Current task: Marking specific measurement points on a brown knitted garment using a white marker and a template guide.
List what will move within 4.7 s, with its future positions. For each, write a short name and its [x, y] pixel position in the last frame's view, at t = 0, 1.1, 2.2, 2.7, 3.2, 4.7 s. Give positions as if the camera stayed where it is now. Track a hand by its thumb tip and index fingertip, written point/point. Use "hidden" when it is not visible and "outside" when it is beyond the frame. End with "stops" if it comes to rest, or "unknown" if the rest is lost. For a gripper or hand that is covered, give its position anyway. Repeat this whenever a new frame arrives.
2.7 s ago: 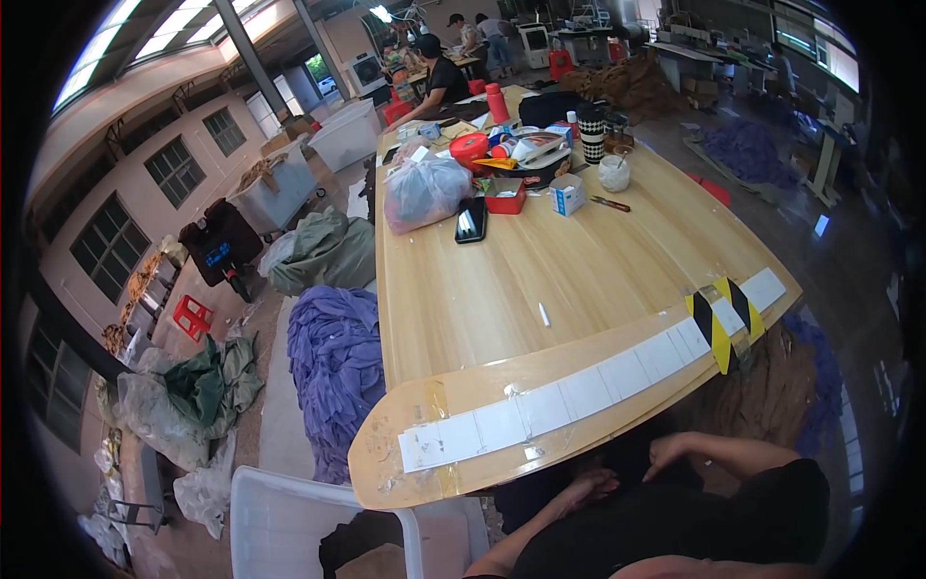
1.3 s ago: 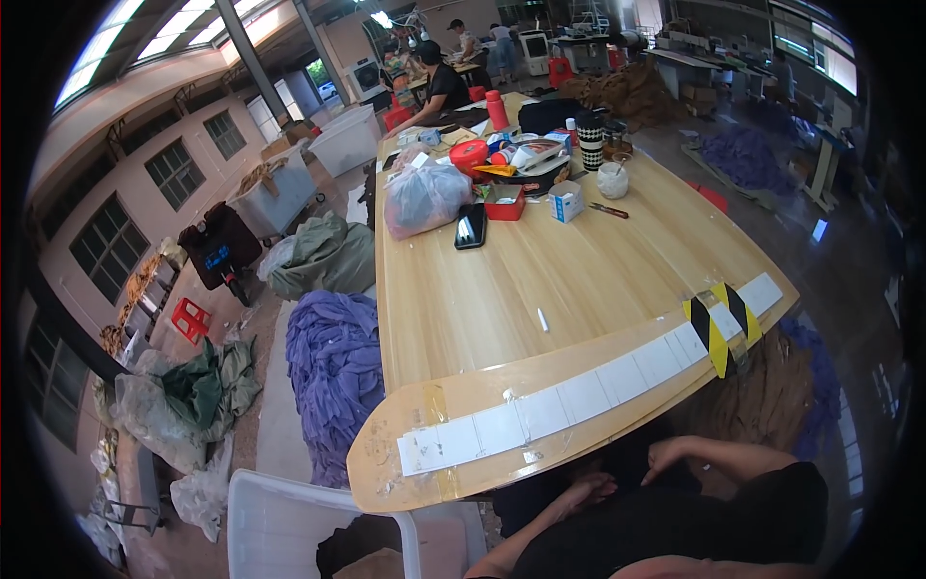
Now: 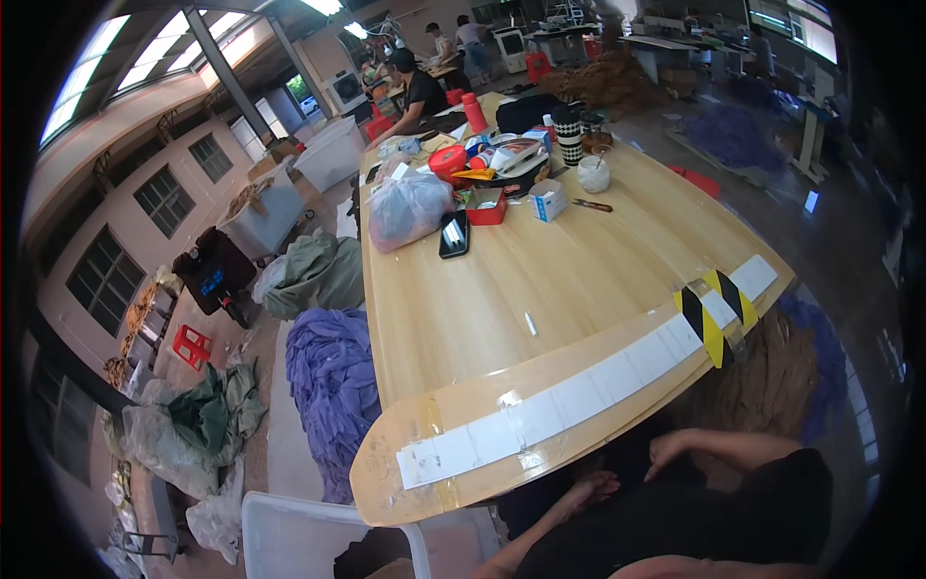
left hand: [606, 479]/[615, 478] [531, 516]/[516, 497] [534, 513]/[517, 497] [532, 513]/[517, 496] [529, 523]/[518, 508] [523, 475]/[527, 474]
right hand: [646, 482]/[669, 468] [637, 485]/[654, 475] [642, 480]/[666, 465] [643, 481]/[666, 465] [639, 484]/[662, 468] [775, 393]/[783, 388]

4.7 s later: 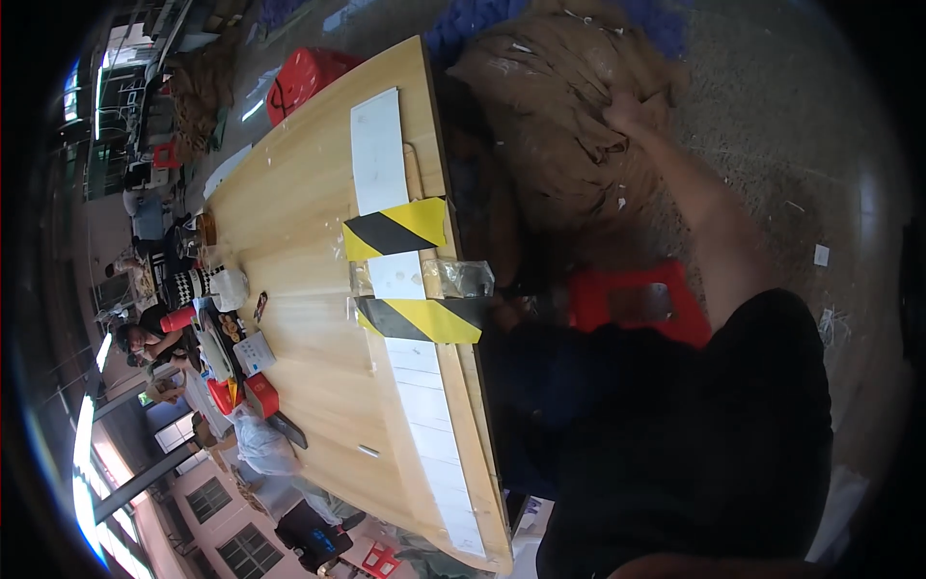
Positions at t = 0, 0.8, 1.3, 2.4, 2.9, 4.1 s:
brown cable-knit garment: [593, 123] [554, 121] [542, 107] [534, 53] outside [581, 521]
left hand: [512, 469]/[512, 465] [506, 473]/[507, 468] [521, 481]/[522, 476] [553, 453]/[509, 408] outside [575, 524]/[571, 516]
right hand: [602, 105]/[603, 85] [564, 101]/[549, 77] [533, 79]/[517, 65] outside unknown

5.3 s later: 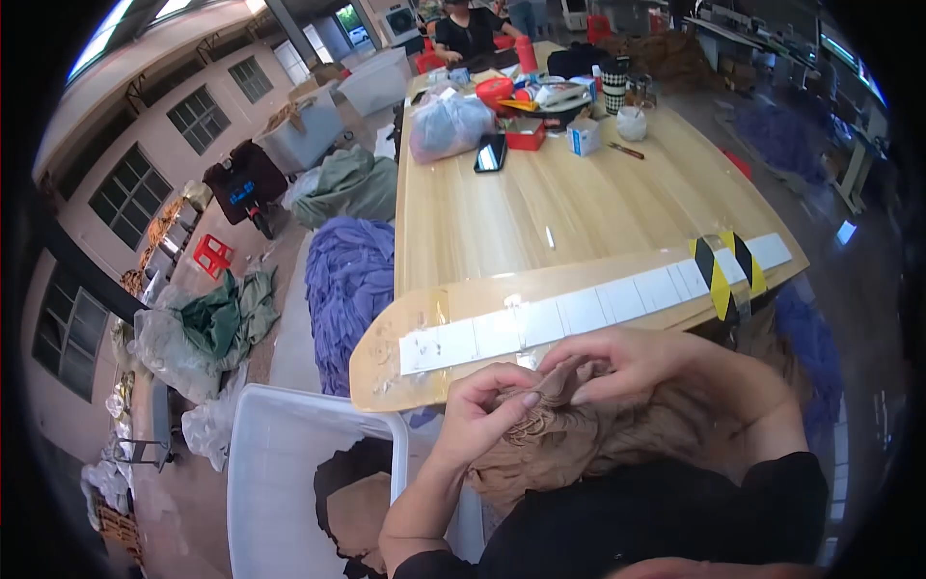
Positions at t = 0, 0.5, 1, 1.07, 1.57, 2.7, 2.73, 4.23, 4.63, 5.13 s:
brown cable-knit garment: [586, 434] [543, 419] [570, 419] [572, 412] [553, 409] [577, 422] [578, 423] [557, 404] [548, 392] [583, 376]
left hand: [535, 402]/[536, 384] [343, 402]/[336, 386] [379, 411]/[376, 401] [394, 407]/[385, 395] [405, 381]/[423, 368] [510, 399]/[508, 365] [517, 396]/[515, 359] [399, 373]/[408, 370] [384, 373]/[390, 368] [382, 364]/[389, 362]
right hand: [582, 405]/[550, 376] [681, 380]/[685, 386] [706, 329]/[701, 332] [680, 321]/[673, 325] [615, 351]/[619, 360] [548, 364]/[540, 370] [546, 367]/[539, 373] [631, 367]/[623, 368] [711, 299]/[710, 298] [731, 274]/[724, 264]

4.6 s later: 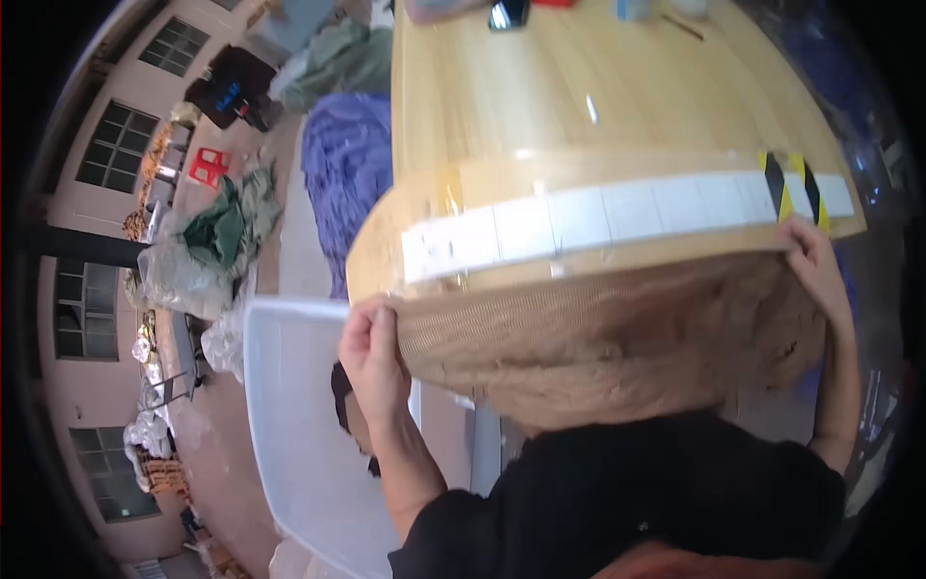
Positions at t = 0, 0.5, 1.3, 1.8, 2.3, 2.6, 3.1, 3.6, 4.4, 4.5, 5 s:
brown cable-knit garment: [593, 340] [636, 318] [638, 302] [635, 301] [632, 298] [634, 304] [641, 307] [605, 309] [592, 299] [597, 297] [612, 286]
left hand: [381, 310]/[387, 300] [380, 290]/[388, 285] [388, 287]/[394, 286] [393, 290]/[398, 286] [389, 289]/[397, 287] [385, 290]/[393, 290] [382, 294]/[387, 289] [368, 316]/[374, 312] [437, 251]/[437, 250] [441, 251]/[439, 249] [442, 261]/[438, 264]
right hand: [784, 244]/[783, 243] [807, 221]/[802, 207] [767, 196]/[762, 198] [762, 193]/[754, 193] [763, 192]/[754, 193] [765, 195]/[756, 195] [785, 197]/[778, 199] [812, 194]/[803, 188] [764, 176]/[762, 176] [769, 178]/[766, 177] [745, 187]/[749, 189]

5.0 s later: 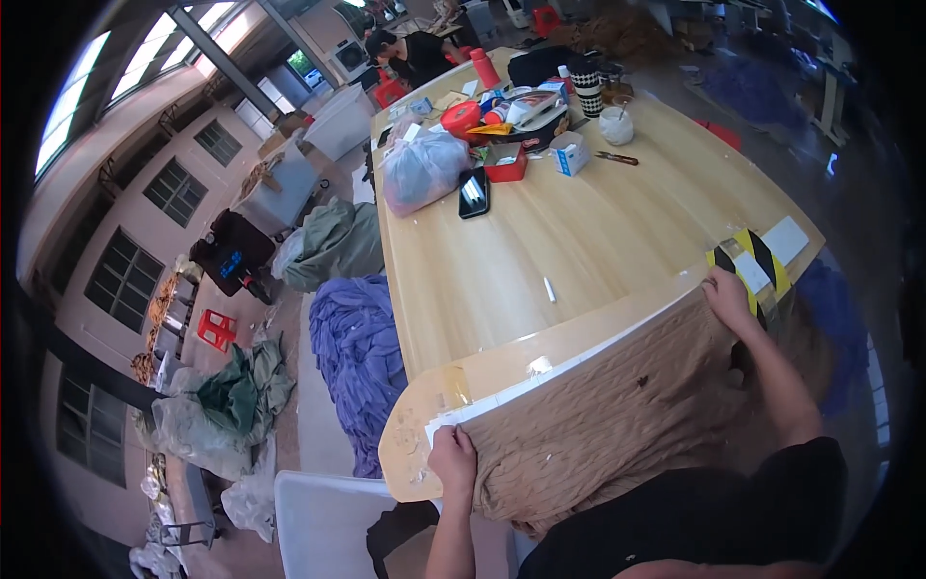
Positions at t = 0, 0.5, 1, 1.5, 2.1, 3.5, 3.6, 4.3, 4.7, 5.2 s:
brown cable-knit garment: [608, 420] [576, 425] [582, 419] [597, 404] [601, 403] [624, 410] [623, 403] [634, 400] [651, 394] [648, 394]
small white marker stick: [550, 288] [546, 283] [543, 279] [597, 249] [675, 255] [724, 291] [727, 284] [743, 280] [725, 273] [728, 262]
left hand: [459, 432]/[457, 434] [456, 432]/[453, 434] [453, 427]/[450, 430] [457, 429]/[453, 433] [458, 430]/[454, 433] [712, 351]/[707, 315] [714, 347]/[708, 311] [721, 352]/[717, 308] [724, 358]/[718, 316] [726, 354]/[719, 309]
right hand: [705, 282]/[709, 282] [536, 303]/[542, 284] [553, 287]/[550, 282] [591, 250]/[590, 248] [671, 265]/[669, 253] [717, 324]/[721, 296] [718, 319]/[722, 292] [731, 296]/[733, 269] [717, 292]/[716, 265] [725, 270]/[717, 262]

